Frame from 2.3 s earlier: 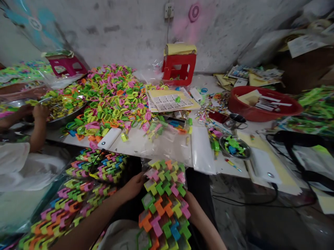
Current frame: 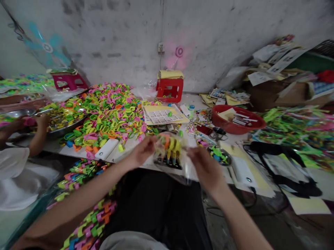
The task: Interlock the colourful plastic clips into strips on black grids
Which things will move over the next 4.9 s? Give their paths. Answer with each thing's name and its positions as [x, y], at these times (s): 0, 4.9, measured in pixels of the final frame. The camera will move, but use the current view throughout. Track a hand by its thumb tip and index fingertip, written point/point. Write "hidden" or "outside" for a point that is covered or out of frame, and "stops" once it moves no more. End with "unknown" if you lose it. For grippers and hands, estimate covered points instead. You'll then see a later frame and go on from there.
left hand: [160, 148]/[155, 146] [129, 180]/[133, 176]
right hand: [189, 153]/[187, 155] [177, 156]/[175, 155]

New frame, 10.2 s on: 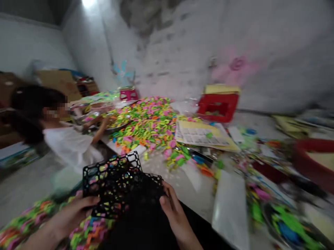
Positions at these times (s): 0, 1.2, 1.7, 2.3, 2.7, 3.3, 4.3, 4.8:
black plastic grid: [111, 178] [163, 173] [167, 173] [157, 167] stops
black plastic grid: [140, 194] [197, 208] [194, 192] [192, 180] [189, 184] [192, 187] [189, 177] [182, 180]
black plastic grid: [145, 198] [206, 219] [213, 219] [182, 188] [169, 187] [246, 238] [208, 208] [213, 203]
left hand: [108, 195]/[110, 181] [155, 184]/[159, 175] [157, 193]/[168, 181] [155, 189]/[158, 174] [160, 172]/[166, 168] [187, 197]/[184, 177] [181, 211]/[190, 194] [181, 200]/[186, 186]
right hand: [160, 194]/[159, 180] [229, 229]/[230, 223] [229, 225]/[233, 223] [184, 206]/[180, 187] [179, 220]/[166, 196] outside [223, 222]/[225, 215] [215, 216]/[219, 206]

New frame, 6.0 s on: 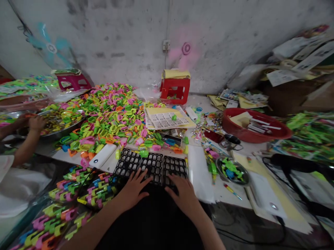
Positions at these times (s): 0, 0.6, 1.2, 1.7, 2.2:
yellow sheet of white labels: [169, 119] [167, 116] [159, 125] [159, 136] [156, 137]
left hand: [146, 192]/[153, 177] [141, 190]/[148, 183] [139, 135]/[146, 139] [140, 142]/[140, 141] [127, 138]/[117, 130]
right hand: [169, 187]/[169, 175] [166, 129]/[164, 123] [162, 142]/[156, 139] [173, 127]/[173, 126] [174, 127]/[170, 128]

